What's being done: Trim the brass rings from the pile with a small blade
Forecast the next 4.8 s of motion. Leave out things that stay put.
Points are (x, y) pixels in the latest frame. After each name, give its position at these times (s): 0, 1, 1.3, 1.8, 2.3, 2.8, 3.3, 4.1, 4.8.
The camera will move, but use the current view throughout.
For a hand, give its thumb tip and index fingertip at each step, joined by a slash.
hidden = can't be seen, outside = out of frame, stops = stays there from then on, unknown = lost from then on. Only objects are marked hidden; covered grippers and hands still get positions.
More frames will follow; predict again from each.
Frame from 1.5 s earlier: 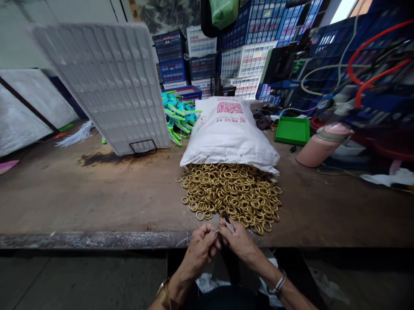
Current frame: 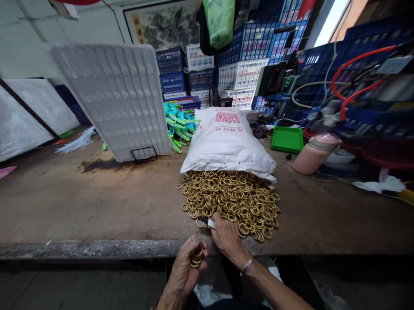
small blade with white-wrapped handle: (208, 222) (226, 246) (238, 258) (240, 280) (247, 252) (251, 240) (244, 234) (253, 231) (249, 234)
handful of brass rings: (196, 257) hidden hidden hidden hidden (223, 305) (226, 270) hidden hidden
brass ring: hidden (216, 254) (227, 271) (238, 291) (244, 304) hidden hidden hidden hidden
brass ring: hidden hidden hidden hidden hidden hidden (245, 226) (238, 232) (237, 234)
left hand: (198, 239)/(199, 243) (221, 256)/(219, 265) (230, 275)/(228, 283) (243, 297)/(234, 303) outside (223, 271)/(228, 273) (229, 248)/(230, 255) (239, 231)/(240, 237) (234, 233)/(234, 241)
right hand: (216, 227)/(214, 222) (219, 247)/(223, 256) (230, 261)/(231, 272) (250, 292)/(238, 289) (255, 260)/(247, 260) (253, 242)/(247, 232) (253, 239)/(246, 234) (242, 229)/(243, 238) (242, 231)/(239, 237)

